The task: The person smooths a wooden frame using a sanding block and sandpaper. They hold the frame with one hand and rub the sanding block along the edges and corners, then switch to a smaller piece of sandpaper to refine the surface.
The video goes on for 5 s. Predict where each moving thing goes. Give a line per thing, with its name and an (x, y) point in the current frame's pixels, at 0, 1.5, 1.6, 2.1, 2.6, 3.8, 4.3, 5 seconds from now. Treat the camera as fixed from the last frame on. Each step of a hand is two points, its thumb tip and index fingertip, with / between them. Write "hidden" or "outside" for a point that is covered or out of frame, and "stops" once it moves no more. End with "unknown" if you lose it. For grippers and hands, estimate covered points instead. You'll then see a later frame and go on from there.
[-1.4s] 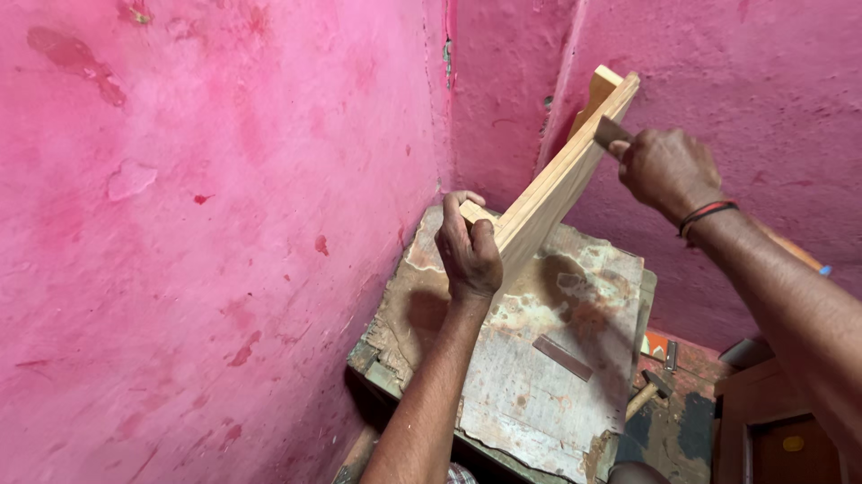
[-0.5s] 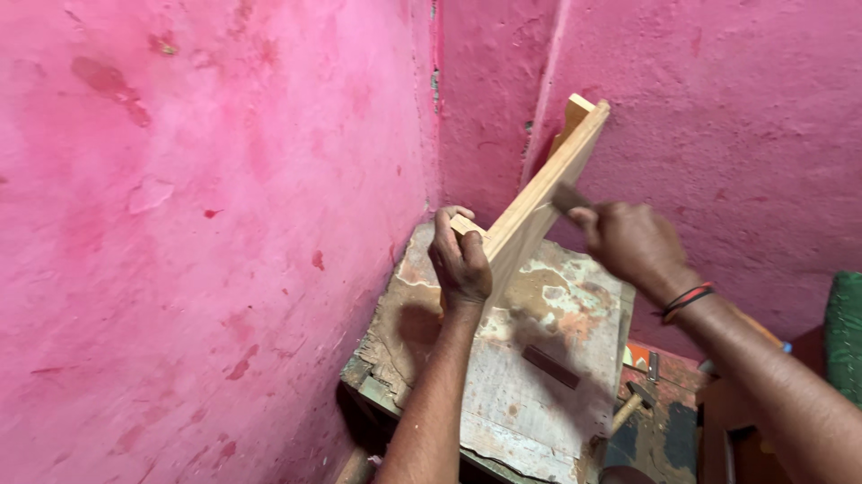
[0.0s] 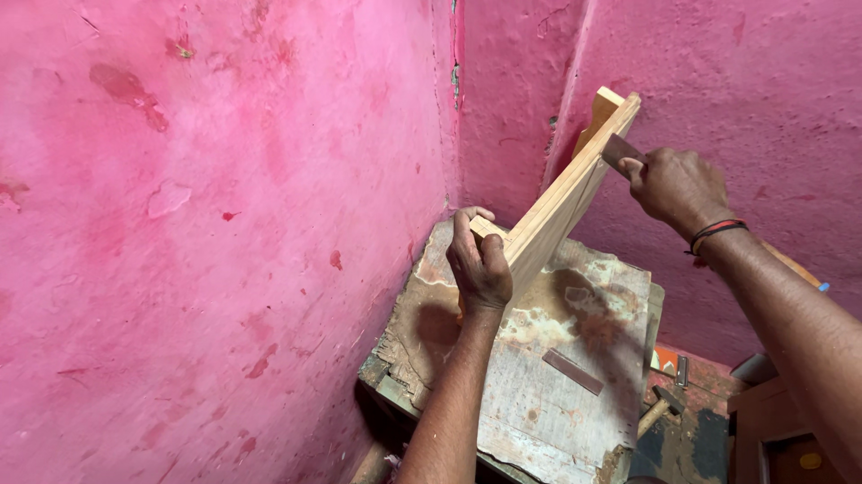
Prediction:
wide chisel with wood and blue handle: (621, 153) (616, 151) (615, 151) (614, 150) (597, 172) (546, 239) (534, 263) (573, 214)
right hand: (628, 166)/(645, 178) (620, 164)/(641, 177) (621, 163)/(645, 179) (619, 164)/(642, 178) (603, 182)/(630, 203) (553, 258)/(578, 280) (540, 278)/(568, 293) (577, 228)/(596, 245)

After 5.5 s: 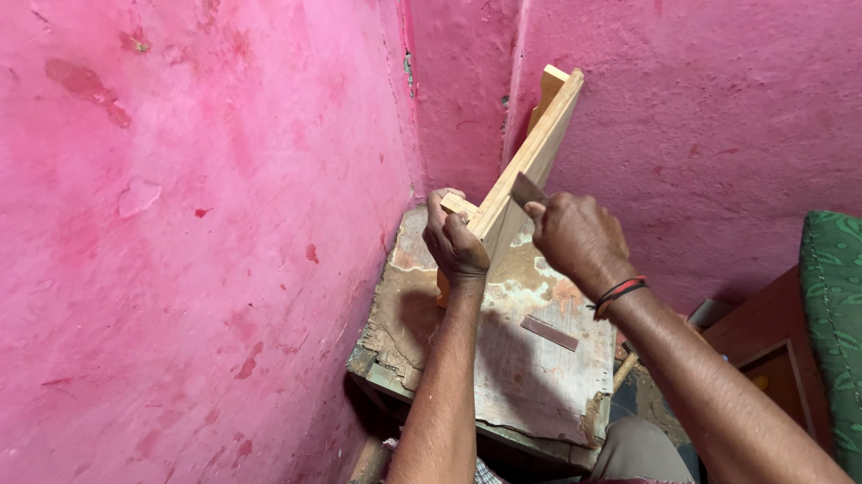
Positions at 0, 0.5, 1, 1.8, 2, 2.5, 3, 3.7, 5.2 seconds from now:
wide chisel with wood and blue handle: (528, 192) (515, 209) (497, 235) (594, 114) (603, 89) (592, 80) (585, 84) (556, 127) (505, 209)
right hand: (533, 206)/(554, 224) (517, 227)/(539, 250) (502, 253)/(529, 274) (597, 126)/(613, 151) (604, 101)/(622, 120) (594, 87)/(615, 104) (586, 92)/(609, 108) (559, 137)/(581, 163) (509, 227)/(534, 249)

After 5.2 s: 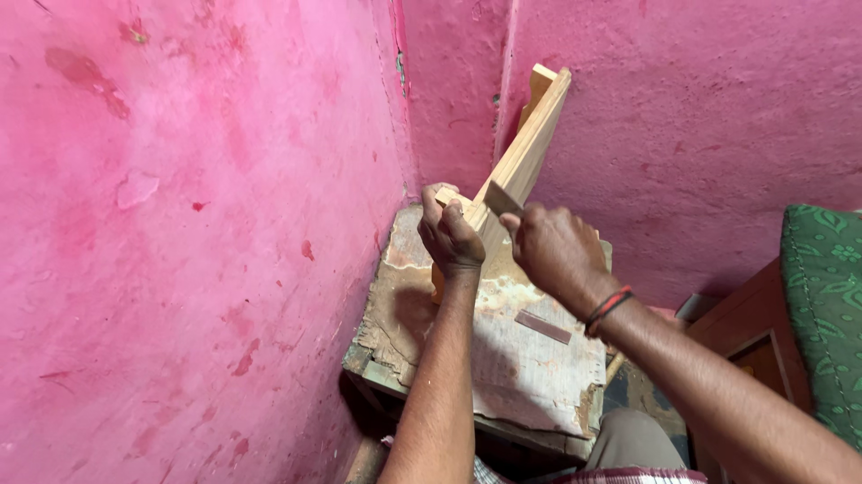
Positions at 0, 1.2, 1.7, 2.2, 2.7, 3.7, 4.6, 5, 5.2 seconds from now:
wide chisel with wood and blue handle: (502, 202) (530, 163) (519, 176) (504, 199) (489, 222) (551, 188) (548, 198) (569, 172) (569, 154)
left hand: (453, 201)/(453, 191) (450, 204)/(457, 192) (453, 202)/(456, 192) (452, 202)/(454, 193) (451, 202)/(453, 194) (448, 205)/(456, 194) (447, 211)/(456, 193) (447, 206)/(459, 198) (458, 186)/(467, 213)
right hand: (507, 219)/(531, 240) (533, 174)/(554, 205) (521, 191)/(544, 217) (506, 218)/(534, 242) (495, 242)/(526, 264) (544, 213)/(561, 226) (539, 218)/(562, 249) (555, 188)/(553, 209) (567, 167)/(565, 193)

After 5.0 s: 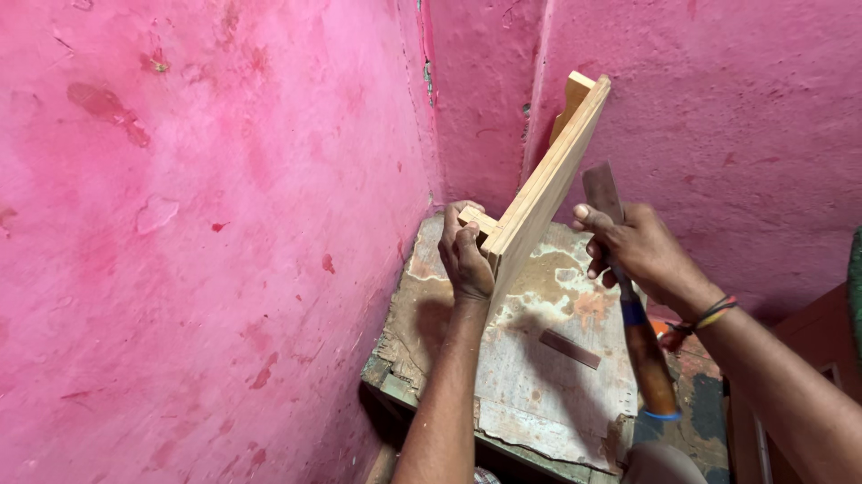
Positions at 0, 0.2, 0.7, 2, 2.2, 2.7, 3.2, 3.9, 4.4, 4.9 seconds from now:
wide chisel with wood and blue handle: (602, 192) (602, 174) (571, 199) (542, 201) (536, 208) (519, 232) (551, 210) (540, 204) (517, 245) (548, 192)
left hand: (469, 224)/(481, 216) (481, 204)/(490, 232) (479, 205)/(477, 230) (458, 198)/(480, 205) (456, 197)/(478, 203) (457, 196)/(481, 216) stops
right hand: (585, 210)/(583, 230) (600, 188)/(596, 214) (570, 202)/(591, 247) (543, 212)/(562, 235) (538, 220)/(558, 245) (520, 247)/(541, 260) (550, 222)/(569, 253) (541, 213)/(558, 239) (521, 261)/(540, 278) (549, 207)/(566, 221)

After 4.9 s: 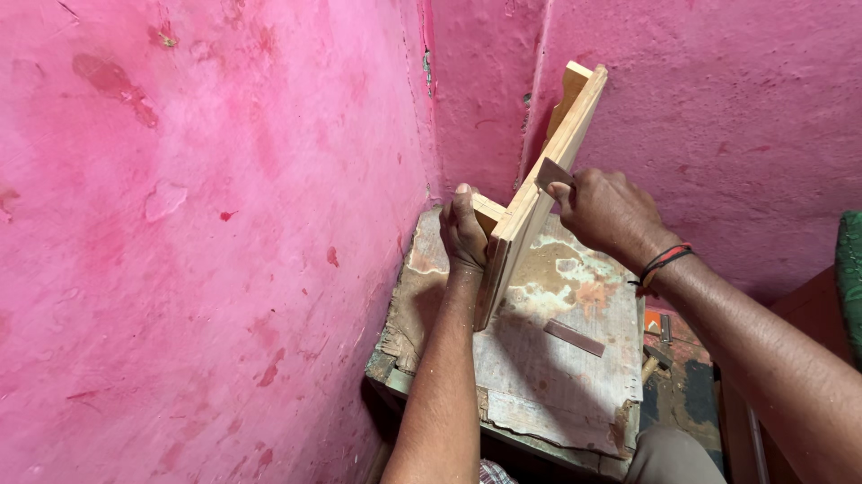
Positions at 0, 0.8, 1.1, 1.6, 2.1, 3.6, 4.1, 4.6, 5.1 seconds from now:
wide chisel with wood and blue handle: (554, 176) (514, 257) (554, 200) (554, 175) (550, 188) (552, 184) (553, 276) (614, 258) (590, 246)
left hand: (461, 188)/(482, 204) (460, 190)/(476, 195) (458, 187)/(475, 194) (459, 187)/(475, 196) (464, 186)/(479, 194) (455, 190)/(472, 194) (460, 192)/(476, 199) (452, 194)/(474, 203) (450, 194)/(465, 210)
right hand: (555, 191)/(571, 206) (508, 261)/(536, 277) (552, 208)/(567, 224) (554, 189)/(572, 204) (547, 200)/(562, 219) (550, 196)/(563, 218) (528, 294)/(535, 311) (591, 278)/(605, 295) (570, 276)/(583, 284)

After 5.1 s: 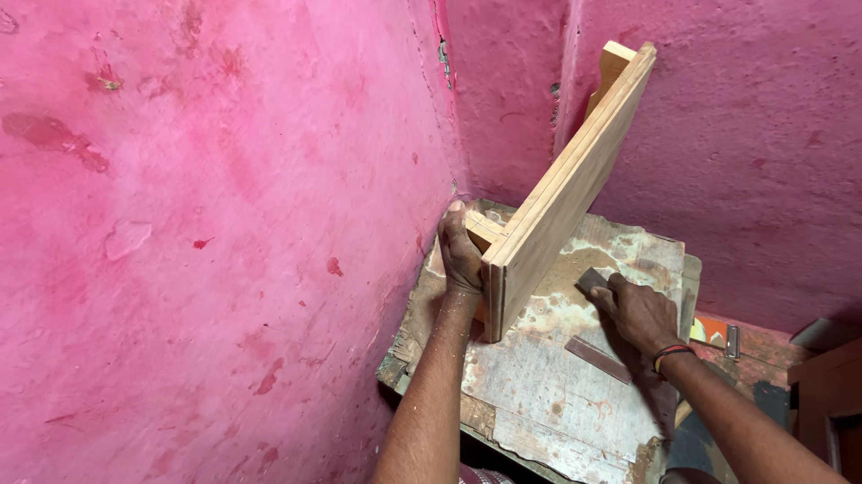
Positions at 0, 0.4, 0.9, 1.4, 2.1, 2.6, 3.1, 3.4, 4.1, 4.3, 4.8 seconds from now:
wide chisel with wood and blue handle: (591, 282) (603, 293) (627, 326) stops
reddish-brown sanding strip: (598, 359) (598, 359) (583, 352) (594, 286) (534, 256) (511, 272) (525, 240) (503, 273) (520, 238) (493, 283) (498, 280)
left hand: (452, 205)/(471, 221) (449, 206)/(475, 215) (450, 206)/(474, 219) (465, 215)/(491, 211) (468, 213)/(494, 214) (458, 208)/(486, 223) (456, 207)/(480, 224) stops
right hand: (593, 292)/(610, 301) (596, 299)/(618, 297) (574, 359)/(590, 348) (601, 246)/(598, 256) (560, 217)/(564, 246) (532, 231)/(537, 256) (548, 199)/(551, 221) (525, 233)/(531, 257) (542, 202)/(547, 222) (514, 240)/(517, 259) (520, 238)/(523, 257)

